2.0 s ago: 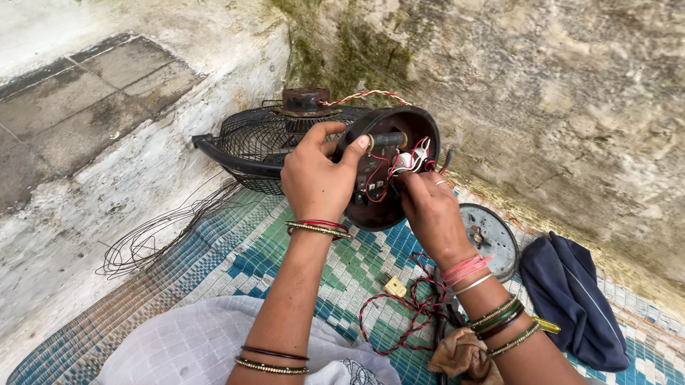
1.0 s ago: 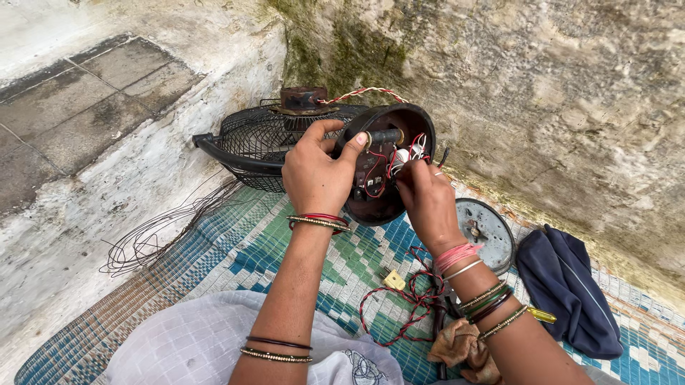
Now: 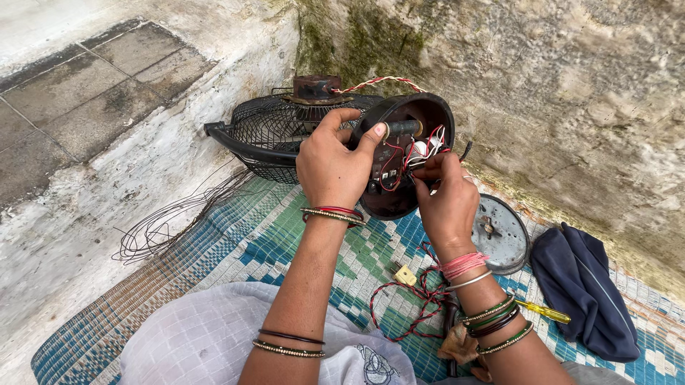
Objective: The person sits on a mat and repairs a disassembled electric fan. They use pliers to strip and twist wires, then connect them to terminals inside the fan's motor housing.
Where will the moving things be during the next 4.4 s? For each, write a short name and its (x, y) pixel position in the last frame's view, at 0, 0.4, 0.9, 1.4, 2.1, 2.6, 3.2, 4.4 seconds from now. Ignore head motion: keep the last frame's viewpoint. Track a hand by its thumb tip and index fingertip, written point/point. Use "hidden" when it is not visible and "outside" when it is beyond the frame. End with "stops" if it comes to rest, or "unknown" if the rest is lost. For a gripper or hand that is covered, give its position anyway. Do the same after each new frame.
right hand: (418, 180)/(432, 164) (417, 178)/(425, 169) (416, 178)/(413, 169) (414, 178)/(413, 168) (415, 177)/(412, 168) (417, 182)/(416, 170) (416, 184)/(411, 172) (418, 181)/(420, 172)

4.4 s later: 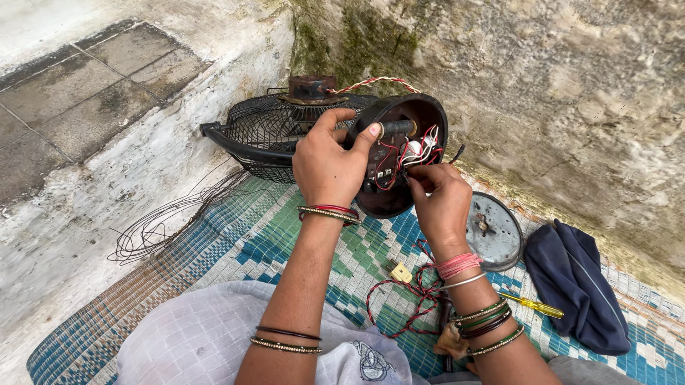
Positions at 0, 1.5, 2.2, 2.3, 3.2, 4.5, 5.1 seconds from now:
round black fan housing with wiring: (397, 155) (413, 227) (430, 235) (402, 241) stops
dark metal pliers: (446, 308) (446, 308) (446, 308) (446, 308) (446, 308) (453, 298) (475, 317)
stained tan rag: (453, 340) (453, 340) (453, 340) (453, 340) (525, 345) (577, 320) (577, 320)
red and black twisted cord with plug: (413, 292) (431, 302) (440, 293) (451, 305) (438, 288) (441, 293) (444, 292)
left hand: (377, 127)/(351, 116) (394, 238)/(382, 213) (429, 262)/(427, 236) (450, 279)/(444, 275) (434, 261)/(432, 262) (437, 262)/(437, 263) (439, 260)/(438, 262)
right hand: (412, 180)/(414, 170) (450, 260)/(452, 255) (451, 271)/(449, 265) (448, 269)/(447, 265) (518, 305)/(526, 293) (444, 334)/(462, 328) (485, 337)/(481, 343)

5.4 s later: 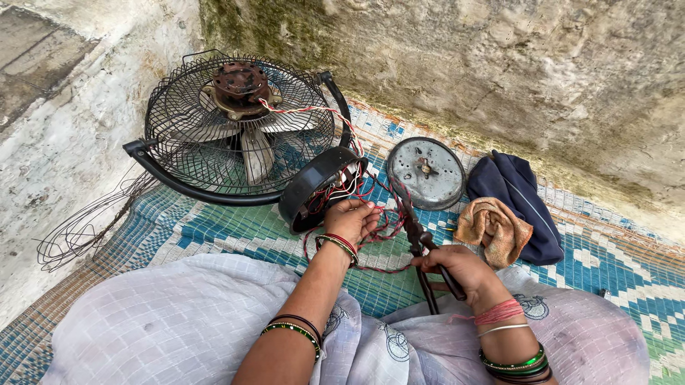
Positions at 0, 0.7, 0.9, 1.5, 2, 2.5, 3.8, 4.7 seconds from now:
dark metal pliers: (423, 248) (429, 243) (428, 247) (423, 233) (395, 229) (391, 231) (391, 235) (413, 254)
right hand: (429, 258)/(420, 262) (442, 260)/(442, 269) (440, 261)/(442, 273) (427, 246)/(418, 240) (408, 255)/(394, 241) (400, 254)/(386, 247) (403, 264)/(392, 255) (402, 267)/(398, 261)

